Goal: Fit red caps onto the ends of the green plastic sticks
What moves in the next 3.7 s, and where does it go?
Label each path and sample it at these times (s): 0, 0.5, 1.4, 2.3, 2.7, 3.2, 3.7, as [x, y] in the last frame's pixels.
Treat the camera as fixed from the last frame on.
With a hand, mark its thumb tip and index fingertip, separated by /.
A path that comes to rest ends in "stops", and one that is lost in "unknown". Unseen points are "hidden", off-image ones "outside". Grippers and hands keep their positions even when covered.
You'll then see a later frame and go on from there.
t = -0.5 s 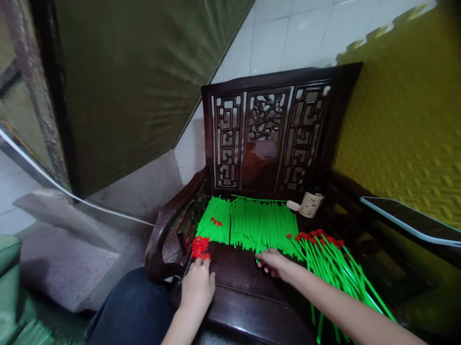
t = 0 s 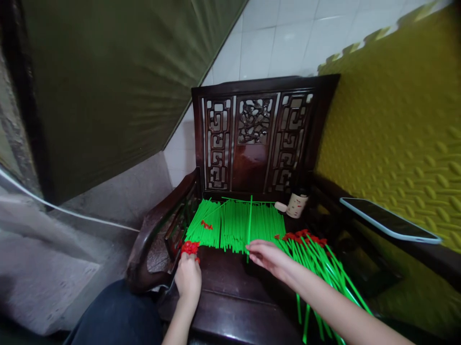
green plastic stick: [249, 227] [316, 244] [320, 263] [320, 278] [325, 273] [317, 298] [309, 284]
red plastic cap: hidden [217, 259] [234, 253] [229, 260] [231, 264] [229, 261] [228, 250]
left hand: [196, 259]/[199, 260] [217, 251]/[216, 251] [232, 249]/[232, 249] [236, 263]/[233, 266] [239, 269]/[237, 274] [232, 270]/[235, 275] [229, 260]/[234, 260]
right hand: [247, 239]/[246, 242] [254, 247]/[265, 250] [245, 254]/[250, 258] [244, 264]/[256, 273] [243, 264]/[256, 273] [240, 268]/[250, 280] [238, 261]/[243, 264]

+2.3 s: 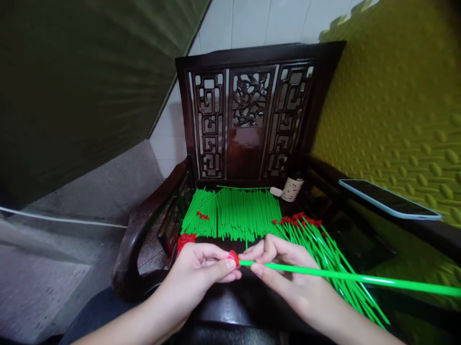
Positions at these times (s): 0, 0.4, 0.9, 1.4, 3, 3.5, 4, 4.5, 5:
green plastic stick: [346, 277] [352, 270] [344, 300] [333, 284] hidden [253, 283] [325, 257] [313, 257] [317, 264]
red plastic cap: [233, 259] [236, 263] [233, 260] [231, 247] [232, 254] [217, 230] [238, 247] [235, 271] [238, 286]
left hand: [242, 263]/[238, 265] [245, 269]/[244, 274] [237, 269]/[241, 275] [233, 259]/[238, 258] [224, 268]/[240, 259] [206, 242]/[222, 231] [232, 254]/[238, 257] [237, 271]/[236, 263] [241, 287]/[230, 282]
right hand: [252, 264]/[266, 273] [251, 263]/[266, 273] [247, 268]/[260, 281] [244, 260]/[251, 264] unknown

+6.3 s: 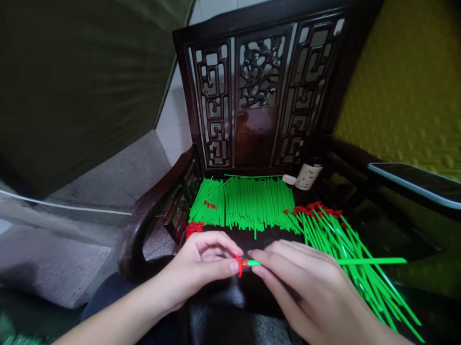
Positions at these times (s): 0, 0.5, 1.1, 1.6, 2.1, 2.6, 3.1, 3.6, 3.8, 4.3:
green plastic stick: [335, 262] [350, 268] [364, 278] [336, 266] [347, 267] [362, 272] [365, 275] [338, 265] [339, 268] [343, 276]
red plastic cap: [241, 265] [241, 277] [242, 291] [239, 267] [238, 265] [241, 279] [239, 268] [239, 269] [241, 273] [243, 268]
left hand: [242, 267]/[243, 256] [245, 276]/[244, 273] [243, 290]/[244, 282] [240, 264]/[244, 260] [242, 265]/[245, 264] [246, 278]/[244, 279] [244, 268]/[244, 266] [242, 272]/[243, 260] [243, 274]/[243, 263] [244, 269]/[241, 262]
right hand: [263, 265]/[250, 266] [271, 274]/[263, 290] [278, 290]/[249, 279] [265, 272]/[246, 257] [268, 267]/[252, 265] [275, 281]/[257, 275] [272, 272]/[251, 260] [264, 270]/[256, 276] [264, 271]/[255, 278] [260, 272]/[254, 278]

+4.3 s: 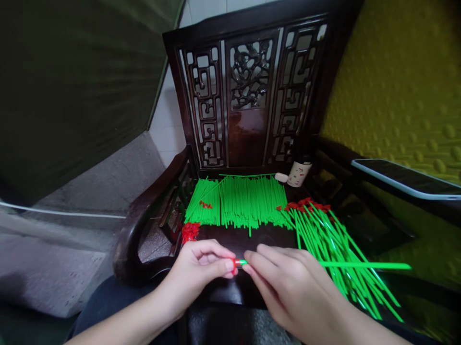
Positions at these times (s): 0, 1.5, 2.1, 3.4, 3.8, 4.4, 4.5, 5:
green plastic stick: [326, 265] [321, 274] [323, 265] [245, 237] [345, 244] hidden hidden hidden
red plastic cap: [236, 264] [230, 268] [226, 264] [228, 227] [308, 196] hidden hidden hidden
left hand: [236, 264]/[234, 258] [233, 271]/[231, 263] [227, 266]/[226, 256] [217, 242]/[222, 248] [223, 252]/[224, 267] [222, 249]/[221, 260] [223, 252]/[223, 260] [209, 266]/[213, 252]
right hand: [251, 266]/[246, 272] [248, 267]/[240, 278] [257, 267]/[238, 267] [251, 240]/[245, 240] [314, 209]/[317, 211] [294, 214]/[297, 210] [274, 222]/[274, 215] [244, 239]/[243, 236]

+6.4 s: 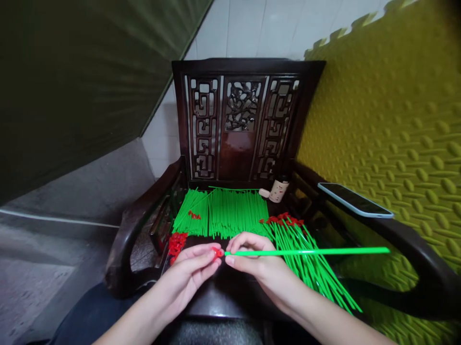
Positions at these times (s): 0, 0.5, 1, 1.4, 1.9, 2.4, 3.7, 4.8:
green plastic stick: [306, 252] [301, 257] [309, 284] [306, 269] [292, 254] [279, 244] [280, 252] [261, 248]
red plastic cap: [218, 253] [216, 259] [213, 261] [214, 267] [213, 268] [215, 276] [215, 286] [212, 276]
left hand: [214, 253]/[215, 246] [213, 257]/[215, 253] [210, 259]/[213, 254] [212, 262]/[215, 259] [213, 263]/[217, 264] [216, 273]/[221, 279] [217, 284]/[217, 279] [214, 277]/[211, 271]
right hand: [225, 261]/[232, 256] [226, 260]/[226, 254] [223, 266]/[225, 272] [226, 275]/[230, 279] [225, 269]/[231, 269] [227, 272]/[232, 268] [228, 289]/[242, 280] [223, 274]/[235, 266]

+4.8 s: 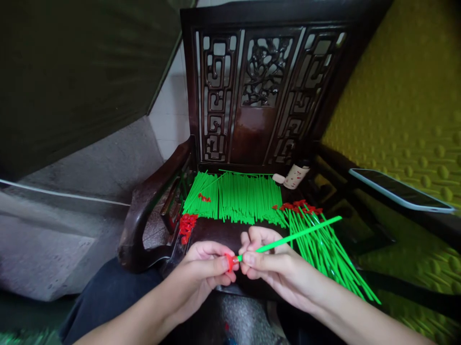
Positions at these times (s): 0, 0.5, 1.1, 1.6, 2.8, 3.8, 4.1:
green plastic stick: [290, 239] [325, 238] [335, 243] [283, 207] [332, 223] [278, 214] [286, 208]
red plastic cap: [230, 263] [234, 270] [229, 254] [233, 262] [230, 255] [233, 269] [234, 272]
left hand: [232, 263]/[228, 257] [233, 266]/[229, 260] [231, 252]/[234, 246] [237, 263]/[236, 255] [235, 254]/[233, 253] [238, 269]/[236, 269] [240, 271]/[239, 273]
right hand: [246, 264]/[258, 256] [241, 280]/[261, 269] [240, 257]/[250, 254] [251, 243]/[248, 236] [240, 256]/[252, 251] [247, 246]/[254, 243] [246, 251]/[255, 247]

